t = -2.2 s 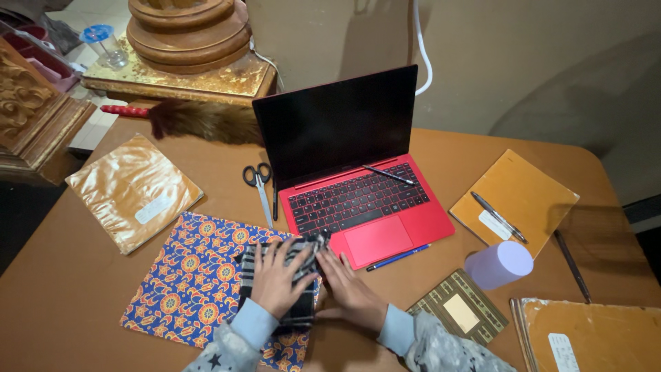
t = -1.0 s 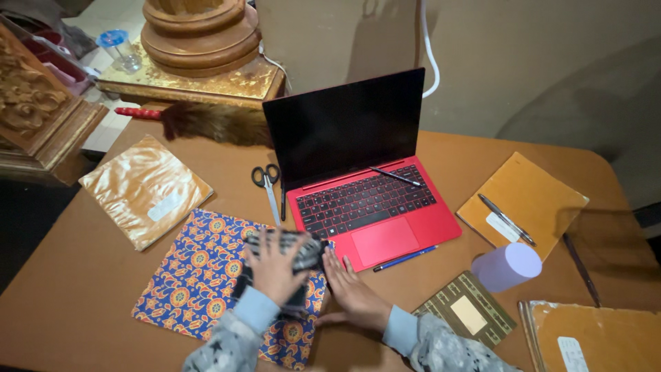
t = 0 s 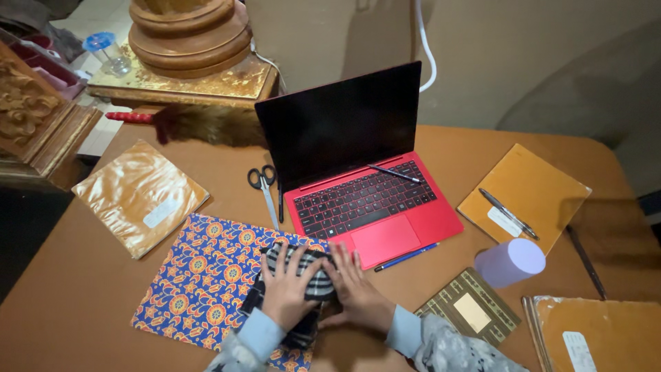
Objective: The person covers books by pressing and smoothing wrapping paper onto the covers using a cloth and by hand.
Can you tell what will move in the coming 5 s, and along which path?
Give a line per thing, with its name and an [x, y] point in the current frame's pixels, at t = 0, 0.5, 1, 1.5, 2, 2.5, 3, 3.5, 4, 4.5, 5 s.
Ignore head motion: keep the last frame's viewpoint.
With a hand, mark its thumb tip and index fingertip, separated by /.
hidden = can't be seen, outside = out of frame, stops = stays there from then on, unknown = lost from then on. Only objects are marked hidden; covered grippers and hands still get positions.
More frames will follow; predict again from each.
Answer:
black and white plaid cloth: [291, 287] [242, 241] [289, 311] [229, 231] [271, 293] [274, 302] [286, 304] [188, 281] [270, 258] [208, 243] [303, 264]
left hand: [318, 301]/[323, 256] [270, 243]/[258, 210] [310, 343]/[320, 285] [253, 230]/[241, 199] [292, 313]/[298, 263] [292, 315]/[293, 263] [301, 319]/[304, 266] [207, 292]/[210, 244] [289, 269]/[284, 223] [237, 239]/[219, 207] [330, 277]/[332, 235]
right hand: [321, 328]/[328, 257] [317, 328]/[318, 264] [332, 320]/[327, 254] [320, 329]/[317, 265] [321, 324]/[329, 255] [335, 307]/[322, 262] [329, 319]/[324, 258] [322, 318]/[323, 260] [326, 312]/[332, 249] [323, 305]/[345, 239] [326, 294]/[355, 231]

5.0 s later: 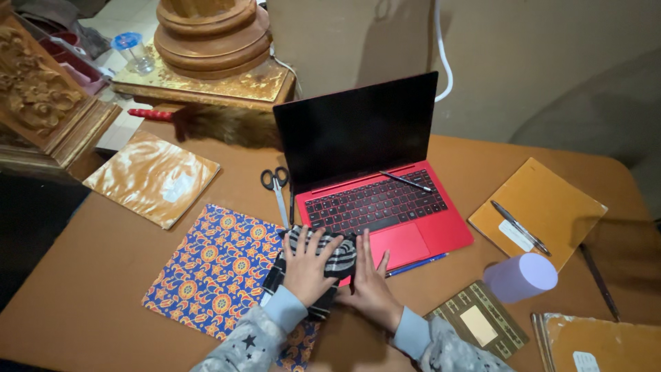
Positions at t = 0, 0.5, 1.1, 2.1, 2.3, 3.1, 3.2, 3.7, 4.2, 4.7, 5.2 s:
blue and orange patterned book: [243, 283] [245, 282] [245, 281] [247, 278] [246, 278] [248, 283] [247, 285] [243, 282] [243, 288] [258, 288] [276, 295]
black and white plaid cloth: [311, 265] [312, 262] [296, 298] [302, 290] [300, 300] [209, 246] [208, 240] [279, 260] [250, 304] [159, 253] [150, 266]
left hand: [336, 280]/[341, 238] [331, 270]/[341, 235] [318, 311]/[321, 269] [329, 301]/[322, 256] [323, 314]/[319, 263] [233, 248]/[224, 215] [234, 236]/[226, 205] [305, 274]/[299, 229] [288, 322]/[284, 273] [192, 242]/[168, 215] [240, 254]/[242, 200]
right hand: [331, 296]/[364, 235] [335, 294]/[365, 235] [341, 290]/[343, 242] [332, 324]/[342, 250] [334, 325]/[340, 251] [328, 317]/[318, 277] [328, 318]/[318, 278] [334, 303]/[340, 249] [312, 293]/[317, 242] [310, 304]/[318, 237] [339, 311]/[335, 255]

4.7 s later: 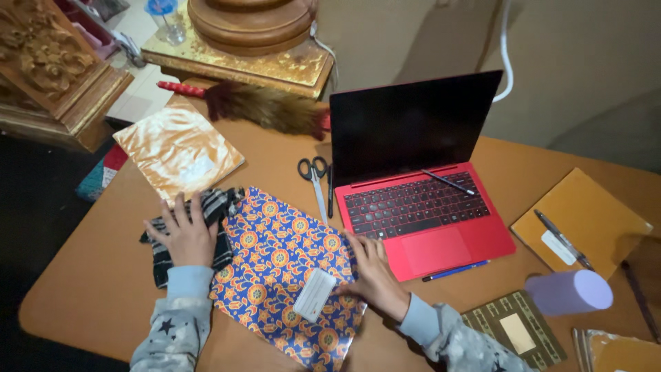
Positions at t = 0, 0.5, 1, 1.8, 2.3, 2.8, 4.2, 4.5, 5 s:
blue and orange patterned book: [286, 277] [312, 286] [324, 284] [337, 257] [327, 265] [333, 266] [322, 268] stops
black and white plaid cloth: [190, 234] [200, 249] [200, 249] [200, 249] [199, 243] [276, 261] [293, 205] [336, 240] [351, 242]
left hand: [218, 224]/[197, 196] [275, 242]/[283, 187] [240, 252]/[239, 238] [249, 282]/[258, 265] [218, 231]/[209, 204] [241, 268]/[241, 236] [308, 202]/[293, 178] [351, 238]/[339, 212] [360, 239]/[357, 211]
right hand: [337, 297]/[350, 230] [372, 307]/[375, 252] [404, 328]/[393, 287] [378, 329]/[363, 313] [365, 355]/[354, 332] [374, 325]/[373, 283] [388, 343]/[383, 274] [387, 339]/[400, 257] [387, 335]/[412, 253]

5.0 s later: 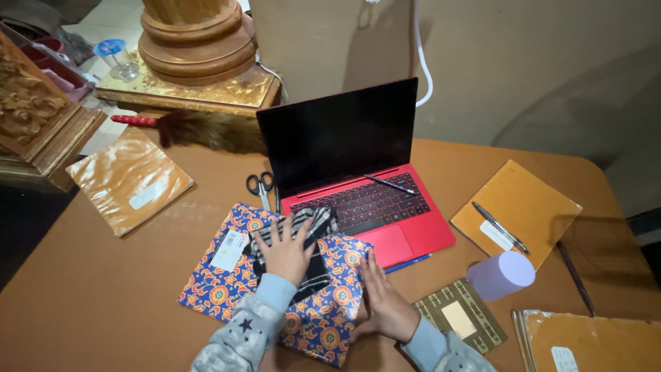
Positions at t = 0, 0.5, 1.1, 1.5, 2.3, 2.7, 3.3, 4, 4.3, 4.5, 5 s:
black and white plaid cloth: [293, 251] [343, 274] [313, 316] [284, 310] [260, 236] [337, 278] [322, 309] [299, 327] [221, 260] [235, 236] [260, 222]
left hand: [320, 248]/[314, 221] [364, 283]/[369, 254] [346, 340]/[340, 307] [299, 332]/[299, 290] [286, 232]/[276, 211] [363, 291]/[364, 263] [354, 325]/[353, 298] [319, 354]/[336, 346] [256, 265]/[249, 236] [257, 232]/[248, 210] [288, 217]/[278, 198]
right hand: [350, 340]/[366, 256] [350, 335]/[369, 257] [355, 340]/[347, 282] [348, 333]/[353, 267] [347, 337]/[357, 260] [364, 309]/[366, 260] [357, 319]/[356, 264] [358, 326]/[357, 262] [350, 316]/[356, 264] [351, 314]/[356, 265] [348, 309]/[358, 260]

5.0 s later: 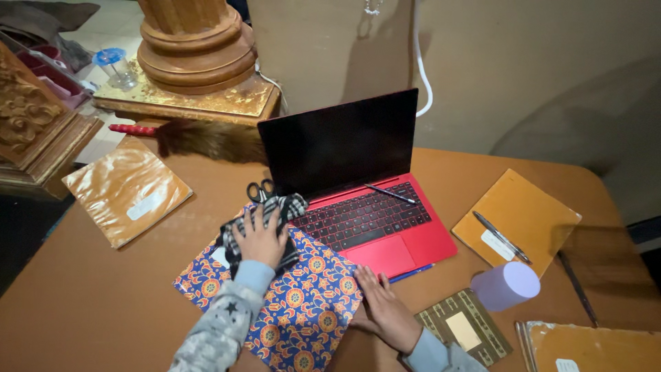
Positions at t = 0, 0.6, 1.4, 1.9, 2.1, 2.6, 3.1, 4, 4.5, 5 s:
black and white plaid cloth: [260, 234] [328, 302] [245, 228] [332, 308] [321, 318] [242, 238] [265, 296] [224, 264] [288, 266] [329, 316]
left hand: [287, 228]/[277, 209] [357, 314]/[359, 289] [268, 221]/[257, 201] [364, 328]/[367, 301] [355, 338]/[354, 309] [263, 238]/[257, 214] [288, 299]/[290, 267] [251, 262]/[243, 234] [310, 268]/[308, 241] [362, 335]/[363, 309]
right hand: [349, 322]/[359, 272] [353, 322]/[370, 265] [349, 314]/[345, 281] [367, 307]/[356, 283] [369, 310]/[353, 290] [363, 313]/[344, 300] [366, 316]/[345, 305] [366, 318]/[347, 306] [363, 318]/[352, 287] [368, 309]/[354, 283]

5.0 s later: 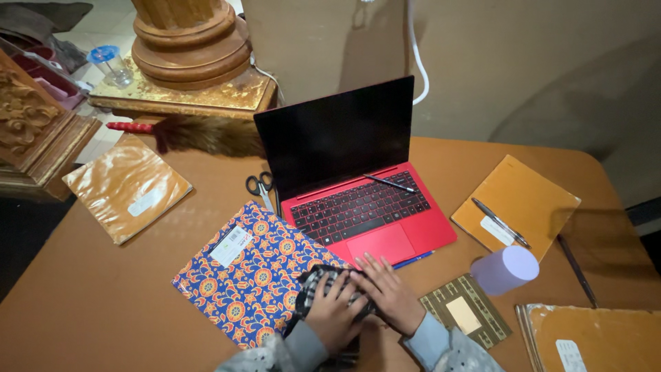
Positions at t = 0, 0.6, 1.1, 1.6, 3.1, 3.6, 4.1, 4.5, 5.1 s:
blue and orange patterned book: [268, 285] [270, 284] [270, 284] [269, 280] [276, 283] [268, 284] [259, 290] [251, 307] [262, 306]
black and white plaid cloth: [330, 303] [302, 323] [220, 249] [260, 243] [208, 259] [305, 340] [182, 275] [182, 273] [146, 284]
left hand: [363, 321]/[365, 296] [329, 350]/[331, 312] [245, 244]/[236, 217] [286, 238]/[281, 215] [236, 254]/[229, 228] outside/[334, 336] [207, 259]/[187, 239] [202, 259]/[186, 241] [147, 269]/[147, 246]
right hand: [369, 295]/[355, 269] [370, 305]/[353, 275] [360, 309]/[347, 287] [356, 311]/[344, 285] [356, 310]/[347, 292] [358, 311]/[350, 291] [326, 327]/[305, 311] [313, 349]/[288, 355] [329, 339]/[312, 343]

